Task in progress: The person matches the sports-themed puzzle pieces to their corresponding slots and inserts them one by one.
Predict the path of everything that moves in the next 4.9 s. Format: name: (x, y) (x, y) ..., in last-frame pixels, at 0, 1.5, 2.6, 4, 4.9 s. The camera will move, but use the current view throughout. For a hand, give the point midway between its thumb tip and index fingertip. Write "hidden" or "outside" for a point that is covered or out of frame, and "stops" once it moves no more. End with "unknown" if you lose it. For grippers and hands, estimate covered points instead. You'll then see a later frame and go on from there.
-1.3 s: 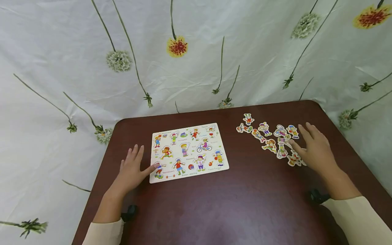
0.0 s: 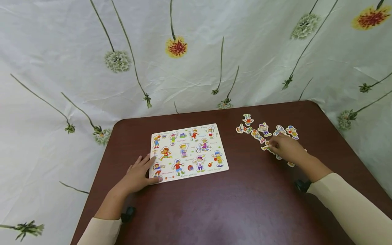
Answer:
sports-themed wooden puzzle board: hidden (212, 153) (222, 153) stops
running child puzzle piece: (269, 146) (252, 145) (210, 151) (201, 151) (200, 153)
skateboarder puzzle piece: (244, 129) (248, 127) (255, 124) stops
right hand: (261, 146) (244, 144) (202, 151) (191, 152) (191, 151)

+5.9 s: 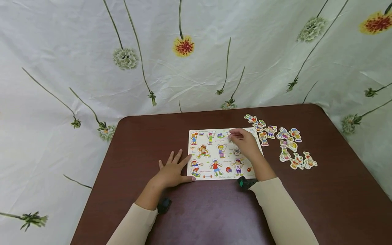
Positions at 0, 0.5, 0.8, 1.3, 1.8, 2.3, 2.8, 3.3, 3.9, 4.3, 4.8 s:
basketball player puzzle piece: (263, 137) (264, 138) (264, 138) (264, 139) (264, 138) (264, 138) (263, 138) (252, 136) (235, 137) (222, 135) (208, 135)
right hand: (222, 134) (239, 131) (248, 132) (255, 137) (255, 139) (255, 139) (254, 138) (243, 136) (226, 138) (213, 136) (199, 136)

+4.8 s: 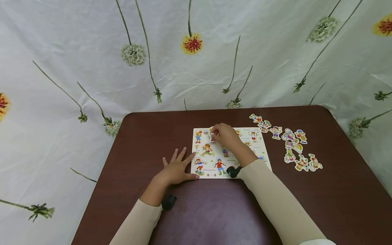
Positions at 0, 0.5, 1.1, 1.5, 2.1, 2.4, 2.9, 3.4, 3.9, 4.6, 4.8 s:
basketball player puzzle piece: (213, 134) (201, 135) (199, 136) stops
right hand: (204, 135) (193, 136) (189, 137) (189, 137) (190, 138) (189, 136) (192, 129) (203, 128) (225, 128) (255, 131) (262, 132)

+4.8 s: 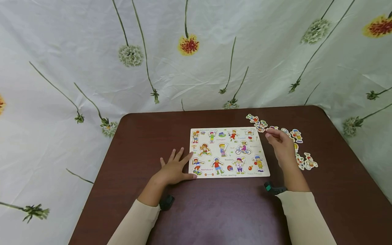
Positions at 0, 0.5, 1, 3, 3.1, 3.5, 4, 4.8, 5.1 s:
green-shirted racket player puzzle piece: (285, 156) (285, 156) (285, 156) (269, 145) (266, 144) (252, 141) (239, 139) (217, 133) (212, 136)
right hand: (258, 132) (271, 138) (277, 147) (261, 148) (258, 147) (244, 144) (230, 140) (208, 134) (204, 136)

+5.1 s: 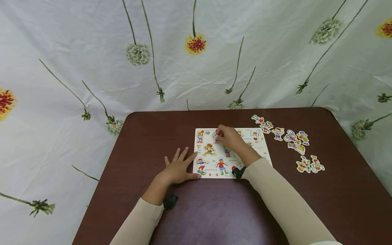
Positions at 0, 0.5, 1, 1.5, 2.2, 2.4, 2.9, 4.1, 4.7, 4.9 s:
right hand: (209, 136) (207, 136) (208, 136) (210, 132) (220, 132) (224, 131) (245, 132) (293, 157) (293, 166) (293, 166)

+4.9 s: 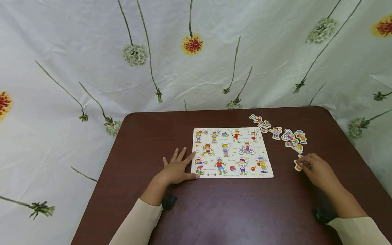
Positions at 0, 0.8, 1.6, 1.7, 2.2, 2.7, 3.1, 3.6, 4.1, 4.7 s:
soccer player puzzle piece: (300, 163) (290, 159) (272, 147) (269, 145) (254, 138) (244, 136) (237, 135) stops
right hand: (290, 165) (283, 159) (264, 147) (261, 146) (247, 140) (237, 136) (231, 134) stops

